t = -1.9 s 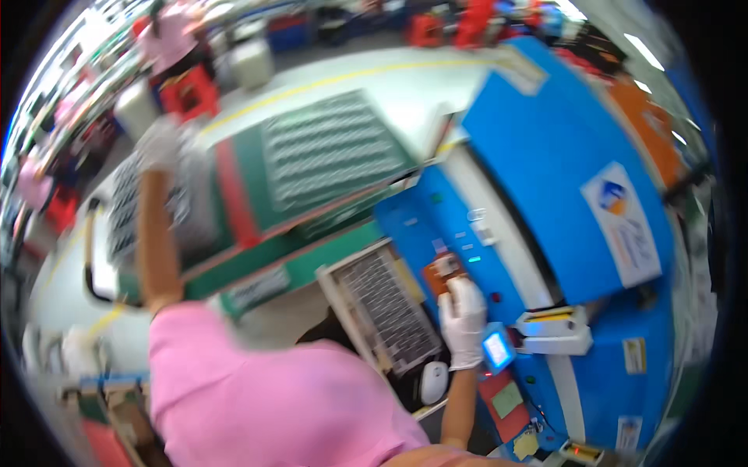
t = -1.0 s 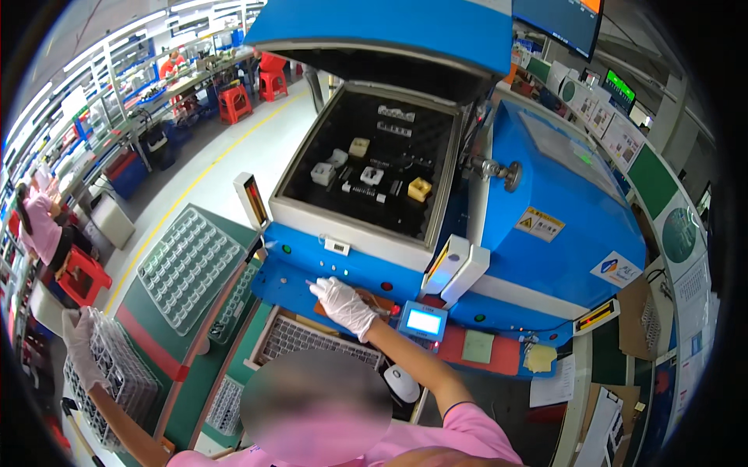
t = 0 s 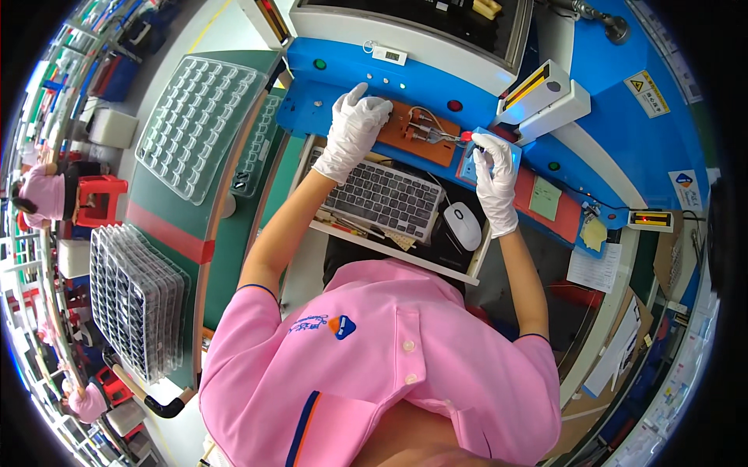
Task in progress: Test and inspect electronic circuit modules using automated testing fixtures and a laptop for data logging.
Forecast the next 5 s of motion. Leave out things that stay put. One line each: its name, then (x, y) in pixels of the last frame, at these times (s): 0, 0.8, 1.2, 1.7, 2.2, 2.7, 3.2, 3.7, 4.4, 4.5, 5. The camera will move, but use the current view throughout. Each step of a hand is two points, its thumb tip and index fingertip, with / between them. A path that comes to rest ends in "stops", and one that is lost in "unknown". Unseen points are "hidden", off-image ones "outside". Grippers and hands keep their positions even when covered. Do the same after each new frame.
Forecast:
small black earbud module: (477, 146) outside outside outside outside stops
small black earbud module: (382, 112) (386, 113) (386, 113) (386, 113) (386, 113) (386, 113) (386, 113) (386, 113) (386, 113) (386, 113) (421, 123)
small black earbud module: outside outside outside (415, 1) (388, 51) (298, 88) (139, 144) (139, 150) hidden hidden hidden
left hand: (383, 117)/(390, 106) outside outside (401, 44)/(408, 29) (378, 65)/(386, 57) (315, 81)/(317, 66) (138, 140)/(135, 134) (135, 142)/(136, 134) (100, 234)/(96, 236) (97, 235)/(95, 237) (120, 165)/(127, 149)
right hand: (474, 152)/(473, 139) outside outside outside (457, 88)/(462, 76) (446, 127)/(448, 119) (448, 129)/(440, 109) (447, 128)/(440, 108) (463, 140)/(456, 130) (453, 132)/(448, 125) (380, 114)/(379, 106)

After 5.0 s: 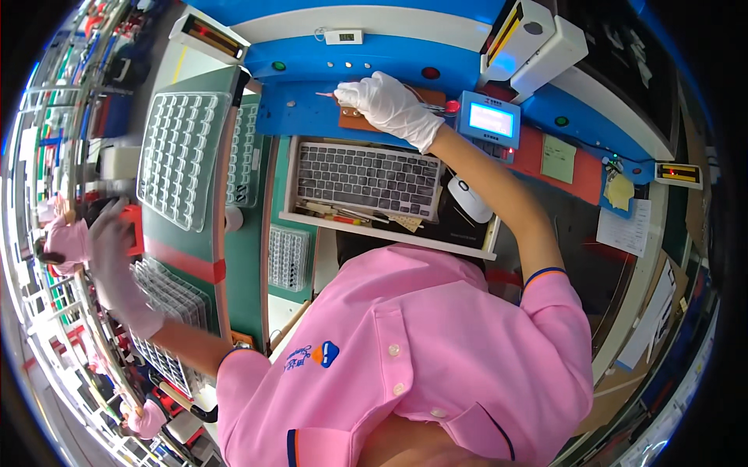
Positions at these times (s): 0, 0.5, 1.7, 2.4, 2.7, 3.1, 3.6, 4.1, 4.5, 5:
small black earbud module: (396, 104) (439, 112) hidden hidden (615, 34) (621, 32) (624, 51) (624, 51) hidden hidden
small black earbud module: hidden hidden hidden hidden hidden hidden hidden hidden (212, 155) (147, 162)
left hand: (114, 224)/(118, 206) (352, 92)/(349, 84) (479, 126)/(512, 117) (612, 45)/(613, 41) (640, 47)/(643, 36) (548, 138)/(555, 132) (528, 137)/(548, 123) (538, 152)/(552, 140) (221, 161)/(224, 147) (140, 163)/(141, 155)
right hand: (350, 103)/(347, 94) (444, 119)/(434, 103) (599, 63)/(603, 48) (624, 39)/(624, 36) (612, 33)/(611, 26) (615, 30)/(613, 23) (637, 177)/(656, 183) (629, 181)/(649, 184) (373, 258)/(356, 234) (359, 246)/(337, 210)

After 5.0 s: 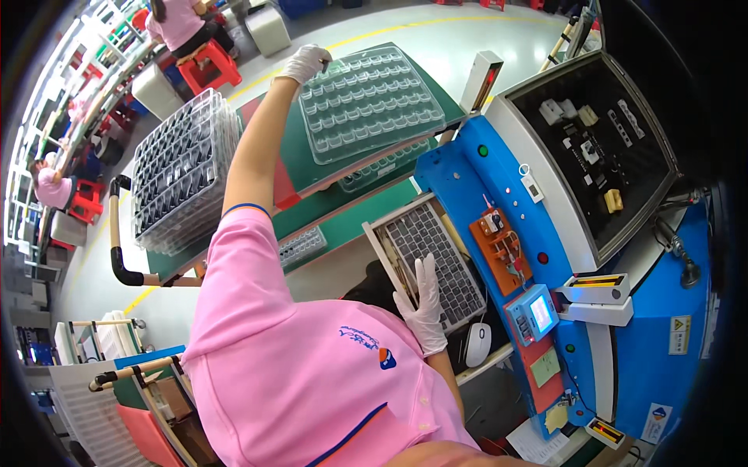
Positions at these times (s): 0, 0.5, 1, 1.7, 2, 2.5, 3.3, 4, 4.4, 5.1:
small black earbud module: (590, 151) (590, 151) (590, 151) (590, 151) (590, 151) hidden hidden hidden (573, 128) (519, 184)
small black earbud module: (492, 221) (492, 221) (492, 221) (509, 243) (517, 254) (531, 274) (512, 231) (594, 154) (583, 145) (601, 153)
left hand: (321, 61)/(328, 58) (306, 60)/(316, 49) (204, 77)/(203, 79) (232, 49)/(238, 49) (438, 195)/(447, 191) (492, 216)/(497, 210) (492, 214)/(500, 208) (581, 147)/(585, 145) (572, 130)/(577, 121) (518, 185)/(519, 183)
right hand: (398, 295)/(418, 260) (409, 295)/(428, 264) (514, 251)/(521, 239) (486, 216)/(491, 205) (475, 223)/(478, 226) (524, 276)/(535, 267) (506, 237)/(511, 228) (590, 147)/(594, 153) (580, 142)/(584, 142) (550, 239)/(563, 235)

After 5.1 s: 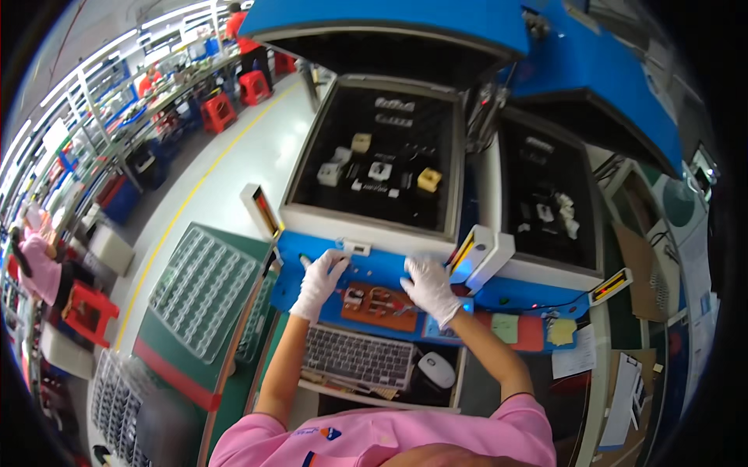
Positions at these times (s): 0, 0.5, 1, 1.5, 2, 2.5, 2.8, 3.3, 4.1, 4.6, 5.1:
small black earbud module: (347, 257) (332, 278) (328, 325) (322, 309) (346, 298) (350, 295) (343, 299) stops
small black earbud module: (354, 297) (354, 297) (354, 297) (355, 301) (357, 306) (356, 299) (397, 297) (410, 300) (507, 233) (541, 206) (531, 199)
left hand: (345, 262)/(346, 258) (328, 286)/(328, 280) (325, 328)/(327, 322) (324, 316)/(323, 305) (346, 303)/(345, 293) (347, 300)/(347, 291) (348, 300)/(348, 291) (346, 303)/(345, 293) (545, 207)/(545, 190) (533, 210)/(535, 206) (498, 295)/(505, 288)
right hand: (404, 270)/(410, 259) (401, 309)/(399, 286) (387, 323)/(374, 312) (349, 301)/(341, 296) (360, 305)/(354, 296) (358, 318)/(355, 305) (393, 306)/(395, 298) (401, 304)/(404, 300) (543, 196)/(547, 189) (538, 202)/(543, 200) (536, 202)/(532, 191)

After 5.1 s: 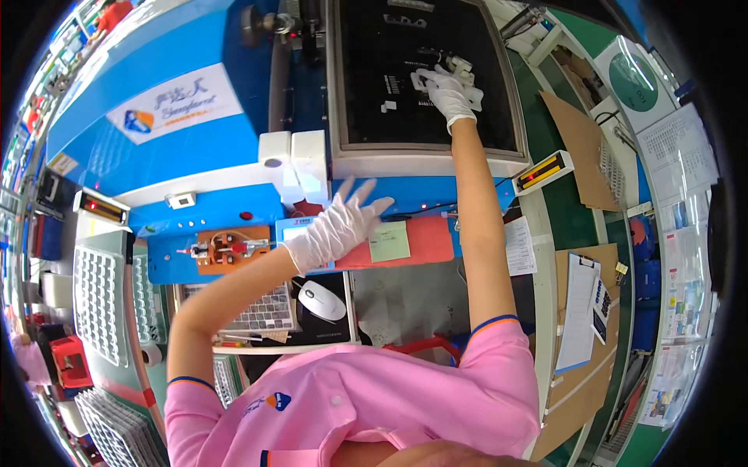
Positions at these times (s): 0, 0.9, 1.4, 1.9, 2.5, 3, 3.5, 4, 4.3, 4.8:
small black earbud module: (201, 249) (201, 249) (201, 249) (197, 254) (254, 245) (245, 237) (266, 252) (191, 138) (223, 85) (202, 100)
small black earbud module: hidden hidden (205, 352) (186, 291) (186, 269) (193, 262) stops
small black earbud module: hidden hidden hidden hidden hidden hidden hidden (163, 122) (155, 121) (141, 119)
small black earbud module: (422, 79) (407, 113) hidden hidden hidden hidden hidden hidden hidden hidden
left hand: (372, 216)/(383, 204) (344, 282)/(352, 271) (199, 346)/(205, 339) (186, 297)/(182, 287) (189, 265)/(179, 262) (198, 267)/(189, 263) (203, 261)/(195, 256) (166, 159)/(170, 128) (207, 93)/(206, 81) (141, 130)/(133, 111)
right hand: (432, 83)/(424, 69) (449, 237)/(479, 216) (227, 278)/(210, 266) (189, 262)/(180, 255) (234, 262)/(218, 252) (232, 255)/(222, 241) (253, 269)/(243, 255) (188, 146)/(185, 136) (217, 80)/(221, 72) (197, 101)/(196, 94)

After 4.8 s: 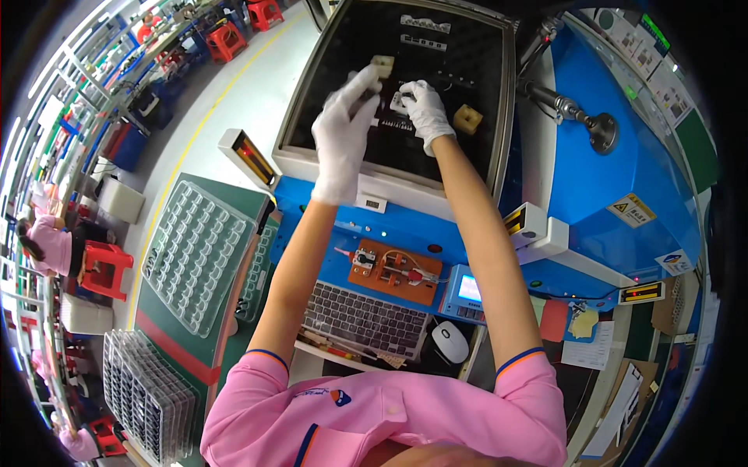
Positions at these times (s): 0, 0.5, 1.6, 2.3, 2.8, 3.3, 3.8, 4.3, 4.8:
small black earbud module: (365, 258) (365, 258) (365, 258) (365, 258) (365, 258) (365, 258) (396, 272) (429, 287) (434, 282)
small black earbud module: (375, 90) (356, 208) (147, 242) hidden hidden hidden hidden hidden hidden
left hand: (371, 102)/(367, 75) (350, 217)/(355, 204) (144, 243)/(143, 235) (140, 256)/(138, 241) (101, 340)/(102, 339) (116, 359)/(110, 357) (179, 346)/(175, 320) (370, 260)/(371, 250) (365, 262)/(370, 252)
right hand: (400, 95)/(399, 86) (418, 195)/(421, 176) (415, 287)/(405, 269) (408, 292)/(395, 263) (412, 285)/(400, 268) (390, 285)/(383, 272) (364, 272)/(358, 267) (436, 293)/(428, 286) (439, 288)/(432, 280)

